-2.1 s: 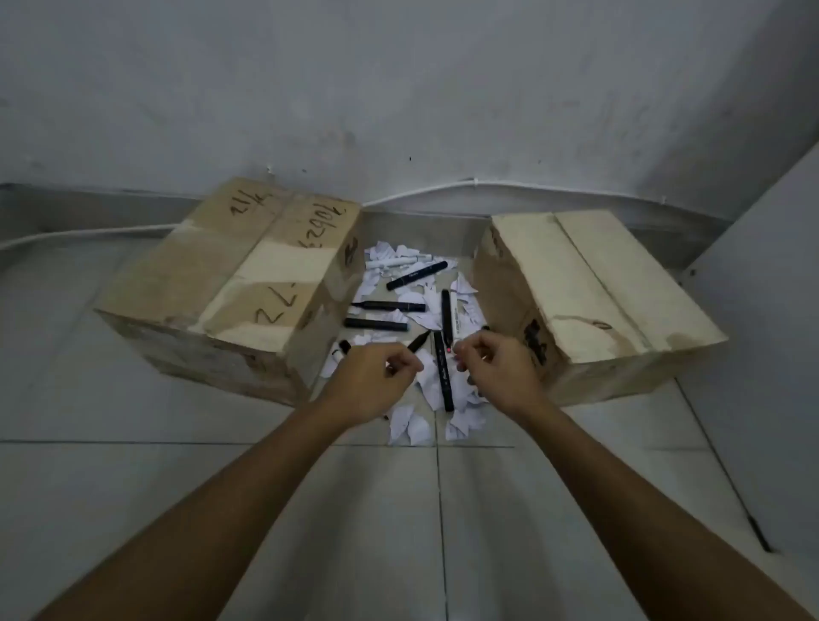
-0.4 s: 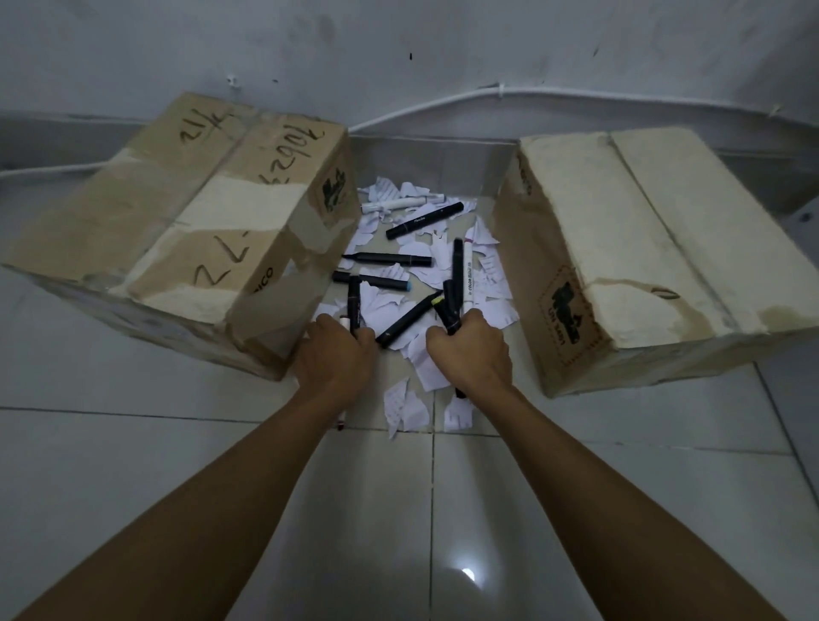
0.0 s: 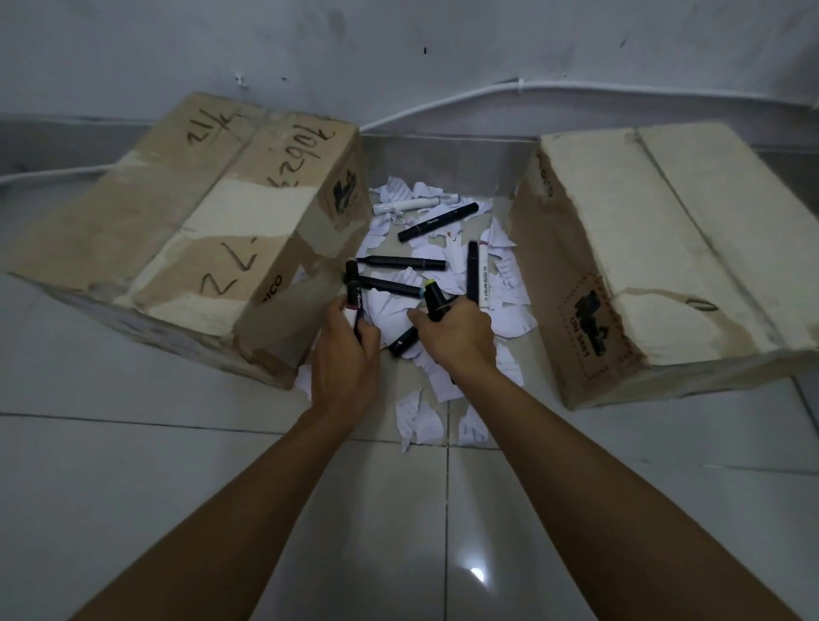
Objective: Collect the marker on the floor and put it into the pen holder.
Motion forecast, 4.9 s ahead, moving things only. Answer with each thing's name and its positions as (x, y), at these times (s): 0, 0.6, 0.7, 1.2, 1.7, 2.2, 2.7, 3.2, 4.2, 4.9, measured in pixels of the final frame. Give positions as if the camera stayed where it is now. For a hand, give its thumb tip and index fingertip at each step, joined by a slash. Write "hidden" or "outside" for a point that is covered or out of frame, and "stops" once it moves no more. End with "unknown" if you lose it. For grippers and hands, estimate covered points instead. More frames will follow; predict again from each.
pair of black and white markers: (354, 305) (359, 320) (361, 324) (385, 337) (428, 176) hidden hidden hidden hidden hidden
bunch of black markers, one with a lime cap: (435, 307) (440, 308) (447, 325) (472, 336) (557, 201) hidden hidden hidden hidden hidden
left hand: (360, 319)/(353, 304) (367, 310)/(371, 326) (370, 323)/(367, 322) (396, 306)/(401, 306) (466, 116)/(468, 186) unknown
right hand: (411, 306)/(436, 318) (418, 309)/(432, 321) (426, 309)/(435, 326) (434, 313)/(443, 327) (511, 132)/(524, 181) unknown

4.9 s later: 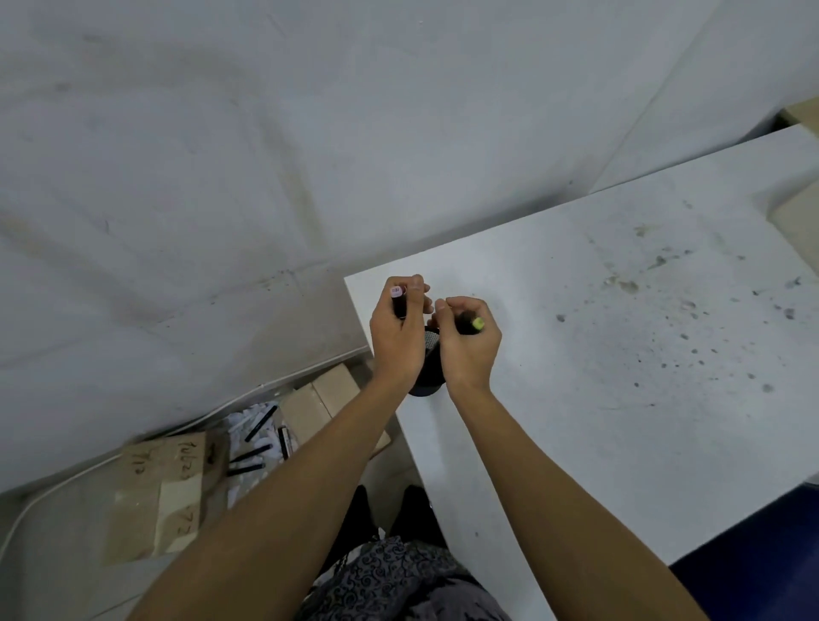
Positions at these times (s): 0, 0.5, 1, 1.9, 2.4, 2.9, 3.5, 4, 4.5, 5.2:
pair of black and white markers: (399, 307) (424, 339) (418, 346) (408, 357) stops
bunch of black markers, one with a lime cap: (461, 327) (445, 356) stops
bunch of black and white markers, one with a blue cap: (247, 462) (247, 462) (247, 462) (247, 462) (247, 462) (247, 462) (247, 462) (247, 470) (253, 458) (241, 437)
bunch of black and white markers, one with a magenta cap: (284, 443) (284, 443) (284, 443) (284, 443) (284, 443) (284, 443) (284, 443) (285, 443) (285, 444) (275, 427)
left hand: (413, 281)/(423, 291) (390, 297)/(425, 310) (410, 325)/(442, 330) (198, 423)/(230, 418) (18, 571)/(35, 564) (160, 530)/(169, 523) (245, 475)/(251, 471) (252, 475)/(255, 464) (252, 461)/(253, 456) (242, 440)/(238, 438)
right hand: (442, 305)/(446, 305) (475, 312)/(460, 314) (456, 319)/(450, 318) (248, 419)/(240, 427) (84, 544)/(73, 555) (200, 499)/(192, 506) (270, 460)/(269, 460) (281, 456)/(292, 443) (277, 448)/(286, 439) (267, 436)/(277, 431)

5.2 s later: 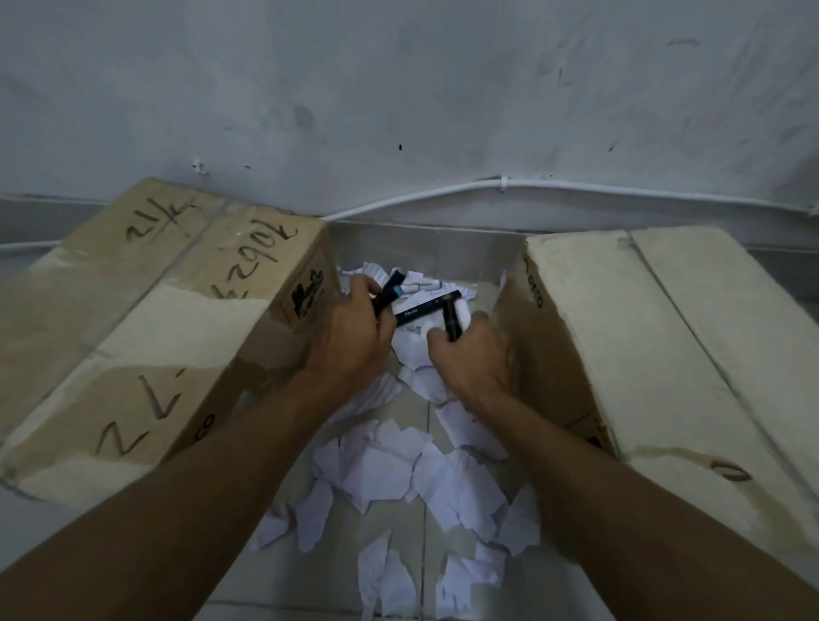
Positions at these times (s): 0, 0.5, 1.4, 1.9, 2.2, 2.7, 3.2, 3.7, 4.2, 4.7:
bunch of black and white markers, one with a blue cap: (383, 298) (391, 286) (381, 264) (388, 283) (404, 299) (527, 228) hidden hidden hidden hidden
bunch of black and white markers, one with a magenta cap: (456, 324) (424, 299) (430, 305) (472, 312) (526, 330) (690, 271) hidden hidden hidden hidden
left hand: (385, 302)/(377, 294) (396, 292)/(388, 284) (395, 263)/(380, 275) (409, 256)/(405, 282) (435, 281)/(425, 274) (588, 200)/(559, 251) unknown
right hand: (437, 331)/(457, 333) (426, 316)/(419, 295) (422, 309)/(442, 288) (451, 325)/(468, 339) (494, 322)/(506, 322) (653, 204)/(664, 256) unknown

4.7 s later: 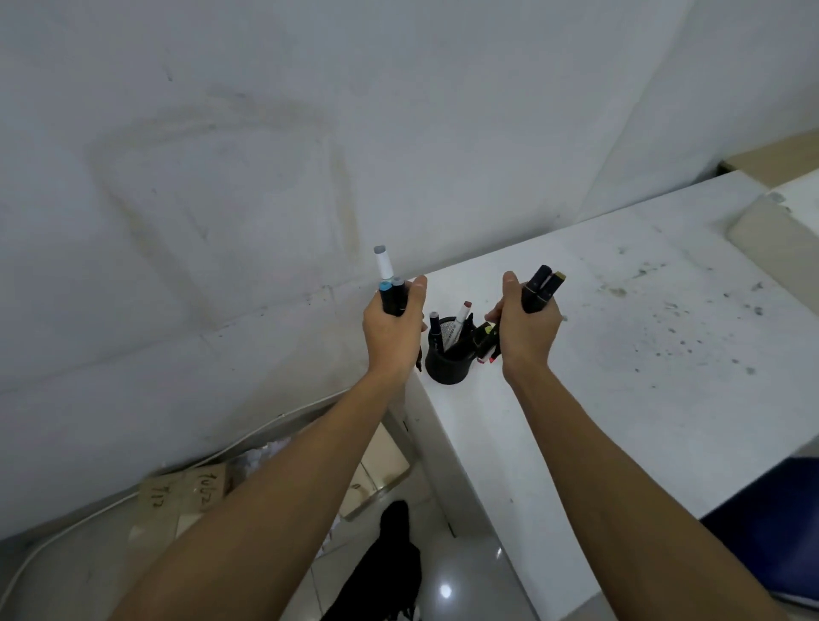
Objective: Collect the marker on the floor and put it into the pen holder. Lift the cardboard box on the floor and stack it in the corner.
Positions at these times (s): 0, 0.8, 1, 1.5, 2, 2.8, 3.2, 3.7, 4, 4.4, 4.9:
bunch of black and white markers, one with a blue cap: (394, 302) (415, 296) (415, 301) (431, 309) (443, 314) (453, 322) (443, 326) (443, 326) (443, 326) (443, 326) hidden
bunch of black and white markers, one with a magenta cap: (523, 311) (475, 312) (472, 320) (467, 340) (467, 340) (467, 340) (467, 340) (467, 340) (467, 340) (467, 340) hidden
left hand: (417, 282)/(415, 299) (435, 269)/(436, 286) (437, 272)/(436, 286) (455, 282)/(452, 299) (454, 287)/(462, 296) (466, 303)/(463, 294) (435, 303)/(436, 290) (362, 350)/(381, 345) (259, 414)/(280, 404) (82, 557)/(114, 537) outside
right hand: (512, 277)/(511, 297) (476, 276)/(477, 275) (464, 306)/(453, 305) (498, 308)/(492, 288) (494, 290)/(485, 275) (500, 289)/(487, 275) (508, 284)/(493, 277) (403, 329)/(391, 326) (302, 388)/(291, 392) (123, 514)/(107, 521) outside

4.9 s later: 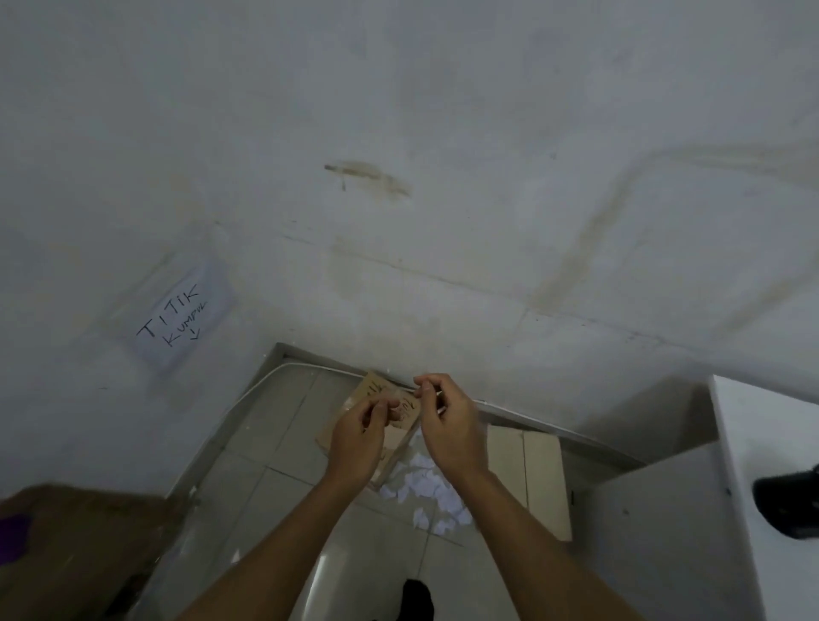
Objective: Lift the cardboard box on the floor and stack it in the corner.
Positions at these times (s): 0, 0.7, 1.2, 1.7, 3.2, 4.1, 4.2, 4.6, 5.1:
brown cardboard box with handwriting: (374, 423) (374, 423) (370, 430) (367, 431) (286, 448) (280, 432) (278, 428) (275, 416) (279, 403)
left hand: (380, 401)/(399, 404) (360, 419)/(369, 421) (360, 416)/(345, 404) (353, 418)/(335, 414) (259, 452)/(243, 451) (275, 470)/(278, 447) (279, 470)/(270, 446) (288, 453)/(265, 431) (292, 440)/(272, 417)
right hand: (429, 386)/(417, 385) (393, 419)/(389, 417) (385, 425)/(406, 416) (381, 434)/(413, 422) (302, 454)/(314, 427) (295, 467)/(297, 441) (292, 468)/(294, 440) (291, 446)/(296, 421) (285, 428)/(297, 406)

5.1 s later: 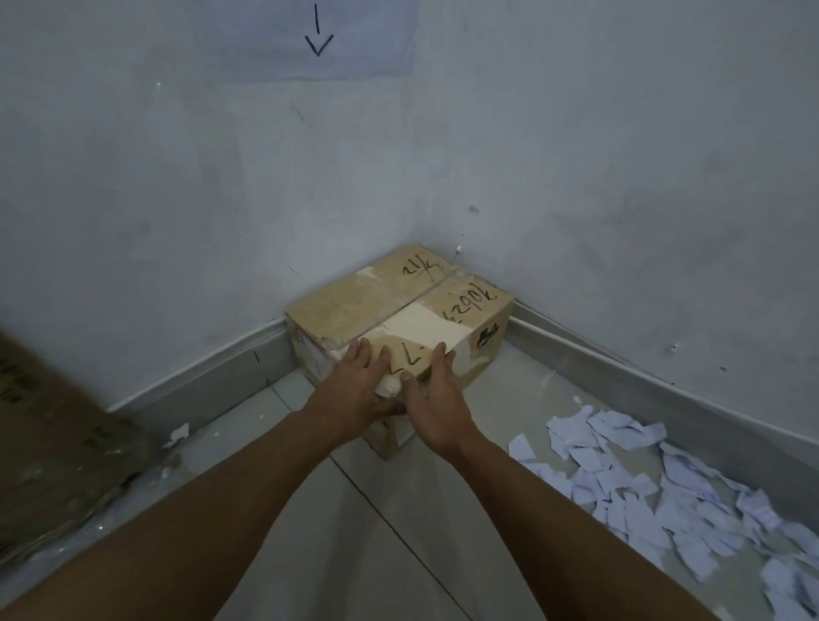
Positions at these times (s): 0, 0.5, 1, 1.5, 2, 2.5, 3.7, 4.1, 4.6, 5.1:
pale cardboard box with stained top: outside outside outside outside outside outside outside outside (605, 400) (459, 344)
left hand: (412, 406)/(383, 344) (410, 409)/(399, 354) (512, 389)/(508, 390) outside outside outside outside outside/(771, 478) (567, 345)/(504, 301) (429, 282)/(375, 254)
right hand: (406, 370)/(444, 340) (427, 393)/(447, 355) (545, 390)/(542, 402) outside outside outside outside outside (743, 366)/(792, 361) (551, 321)/(599, 290)

